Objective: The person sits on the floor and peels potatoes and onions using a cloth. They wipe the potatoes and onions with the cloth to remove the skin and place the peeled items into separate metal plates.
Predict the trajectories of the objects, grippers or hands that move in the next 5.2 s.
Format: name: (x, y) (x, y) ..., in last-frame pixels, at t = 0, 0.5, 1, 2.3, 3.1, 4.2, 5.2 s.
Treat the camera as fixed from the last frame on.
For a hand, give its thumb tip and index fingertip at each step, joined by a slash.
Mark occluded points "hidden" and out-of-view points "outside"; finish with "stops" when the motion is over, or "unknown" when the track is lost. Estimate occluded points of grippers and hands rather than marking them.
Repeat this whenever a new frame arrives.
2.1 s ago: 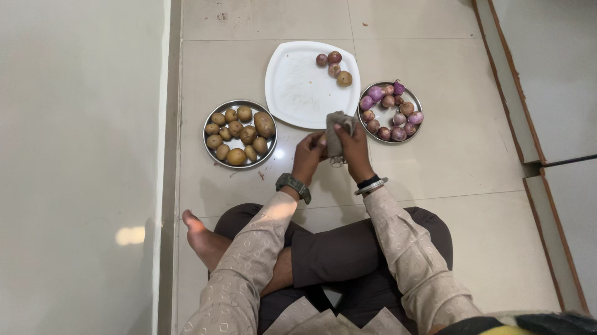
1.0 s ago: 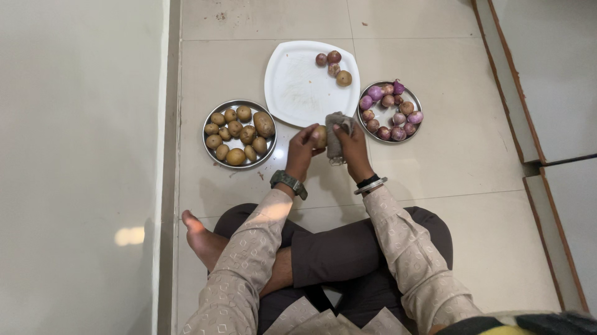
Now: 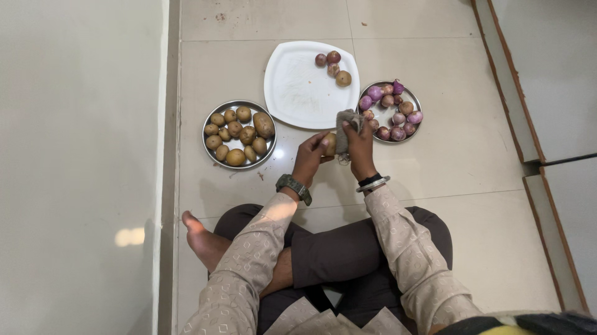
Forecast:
grey cloth: (345, 132) (333, 134) (329, 137) (337, 132) (317, 146) (315, 147) (326, 143)
large brown potato: (329, 143) (317, 139) (312, 135) (322, 142) (300, 132) (297, 135) (307, 135)
left hand: (327, 140)/(330, 133) (320, 136)/(318, 127) (313, 135)/(314, 122) (327, 139)/(325, 131) (292, 129)/(294, 121) (293, 131)/(294, 126) (302, 133)/(299, 127)
right hand: (345, 123)/(346, 116) (332, 129)/(333, 119) (329, 131)/(328, 123) (335, 126)/(337, 116) (314, 143)/(317, 130) (312, 143)/(314, 133) (324, 134)/(325, 126)

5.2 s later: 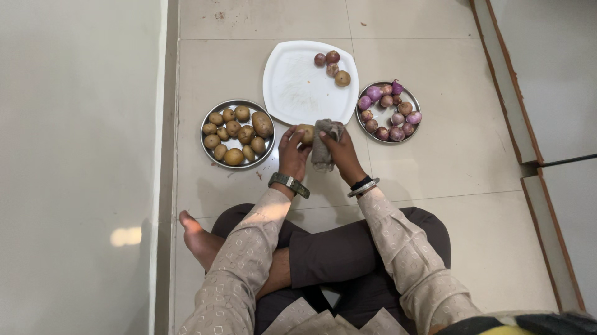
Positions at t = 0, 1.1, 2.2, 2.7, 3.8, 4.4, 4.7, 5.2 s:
grey cloth: (324, 142) (332, 139) (323, 139) (325, 138) (316, 141) (310, 140) (337, 127) (336, 127)
large brown potato: (305, 134) (313, 134) (303, 130) (307, 129) (297, 127) (292, 126) (320, 136) (317, 134)
left hand: (300, 132)/(297, 127) (309, 131)/(307, 123) (296, 126)/(298, 119) (299, 126)/(301, 119) (293, 124)/(290, 116) (288, 122)/(290, 117) (316, 133)/(319, 126) (315, 129)/(318, 127)
right hand: (322, 133)/(323, 125) (330, 129)/(331, 122) (321, 131)/(321, 121) (325, 128)/(325, 120) (315, 136)/(319, 126) (308, 140)/(311, 127) (337, 121)/(338, 113) (336, 120)/(337, 112)

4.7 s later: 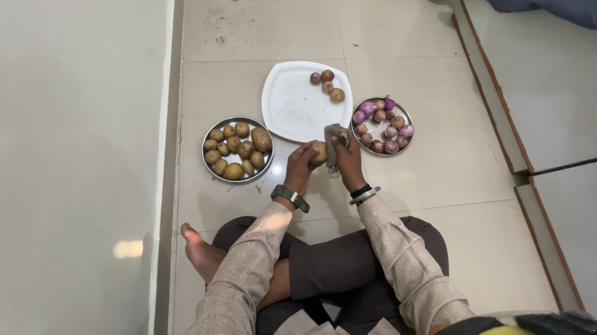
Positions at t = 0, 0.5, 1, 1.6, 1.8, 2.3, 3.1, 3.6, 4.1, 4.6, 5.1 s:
grey cloth: (334, 143) (333, 143) (335, 143) (330, 145) (332, 145) (338, 138) (313, 145) (337, 152) (340, 153) (342, 149) (350, 146)
large brown potato: (318, 153) (315, 151) (318, 153) (312, 144) (314, 145) (319, 148) (300, 145) (229, 159) (227, 152) stops
left hand: (314, 150)/(317, 143) (313, 146)/(316, 144) (318, 150)/(316, 149) (312, 146)/(307, 141) (313, 145)/(311, 139) (322, 150)/(319, 136) (305, 147)/(298, 125) (247, 151)/(240, 141) (233, 150)/(222, 144) (275, 143)/(265, 128) (429, 167)/(465, 147)
right hand: (334, 137)/(334, 130) (333, 137)/(333, 130) (334, 136)/(336, 129) (329, 138)/(328, 130) (333, 138)/(332, 131) (336, 134)/(337, 124) (321, 154)/(317, 136) (342, 144)/(342, 137) (343, 143)/(340, 136) (346, 140)/(343, 134) (371, 144)/(371, 127)

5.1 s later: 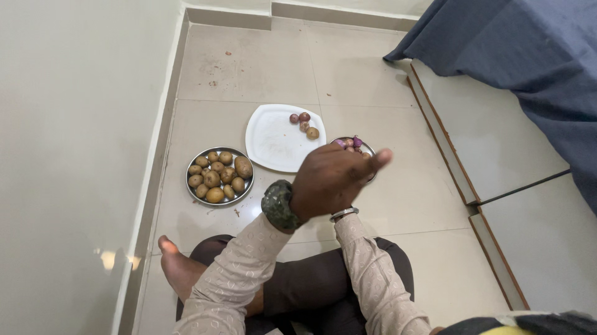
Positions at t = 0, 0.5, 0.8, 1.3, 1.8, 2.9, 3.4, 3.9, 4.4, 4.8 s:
grey cloth: (322, 176) (328, 174) (331, 173) (328, 173) (337, 166) (310, 195) (301, 202) (302, 203) (306, 202) (308, 199)
small round potato: (312, 133) (312, 133) (314, 133) (311, 145) (275, 167) (285, 193) (285, 191) (289, 203) (293, 204) (298, 205)
left hand: (368, 166)/(380, 141) (300, 172)/(299, 168) (312, 151)/(318, 137) (316, 149)/(316, 145) (282, 168)/(274, 169) (292, 189)/(289, 188) (293, 191)/(289, 184) (294, 200)/(293, 198) (295, 200)/(296, 201) (301, 202)/(301, 200)
right hand: (338, 171)/(338, 158) (338, 165)/(335, 161) (341, 165)/(342, 161) (337, 164)/(335, 161) (349, 161)/(339, 151) (311, 192)/(312, 174) (303, 195)/(303, 183) (300, 196)/(302, 184) (303, 194)/(303, 183) (306, 190)/(306, 180)

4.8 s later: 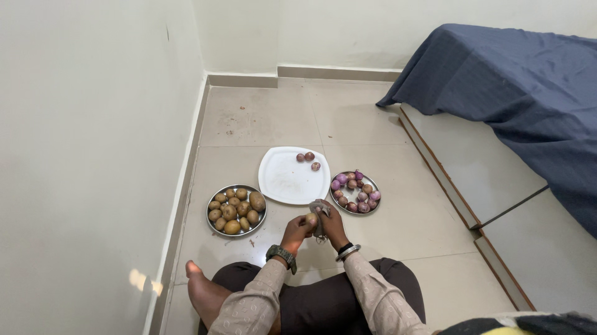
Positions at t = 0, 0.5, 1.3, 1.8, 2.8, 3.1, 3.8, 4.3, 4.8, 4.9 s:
grey cloth: (319, 217) (317, 222) (312, 215) (311, 213) (307, 218) (318, 215) (307, 218) (314, 213) (318, 212) (311, 217)
small round potato: (311, 220) (306, 214) (301, 213) (297, 211) (291, 207) (307, 209) (290, 214) (301, 211) (307, 212) (296, 206)
left hand: (313, 220)/(313, 219) (306, 213)/(308, 213) (302, 214)/(305, 214) (301, 210)/(303, 209) (294, 206)/(292, 208) (309, 209)/(306, 210) (295, 216)/(290, 215) (305, 212)/(301, 208) (310, 212)/(307, 209) (301, 206)/(297, 203)
right hand: (317, 208)/(316, 200) (316, 211)/(316, 205) (310, 212)/(309, 200) (315, 213)/(313, 202) (306, 215)/(307, 206) (319, 208)/(316, 203) (306, 213)/(304, 206) (314, 208)/(313, 202) (318, 208)/(317, 203) (312, 212)/(311, 204)

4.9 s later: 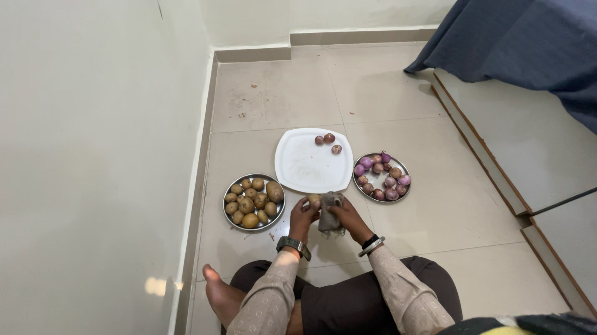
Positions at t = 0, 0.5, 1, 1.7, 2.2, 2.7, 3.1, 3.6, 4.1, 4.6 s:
grey cloth: (329, 212) (328, 211) (329, 205) (331, 184) (336, 188) (338, 189) (335, 188) (331, 187) (333, 189) (328, 193)
small round potato: (313, 200) (312, 200) (315, 197) (317, 185) (325, 193) (327, 190) (327, 192) (323, 192) (326, 194) (318, 192)
left hand: (318, 202)/(315, 196) (316, 201)/(313, 195) (320, 198)/(315, 192) (321, 192)/(315, 177) (329, 199)/(324, 186) (329, 193)/(328, 186) (328, 194)/(327, 187) (327, 194)/(323, 187) (330, 198)/(326, 190) (322, 193)/(316, 185)
right hand: (331, 206)/(330, 197) (329, 207)/(327, 197) (329, 199)/(328, 191) (329, 189)/(333, 176) (336, 187)/(336, 178) (338, 185)/(333, 184) (338, 184)/(332, 183) (334, 186)/(329, 183) (336, 187)/(330, 185) (333, 189)/(326, 186)

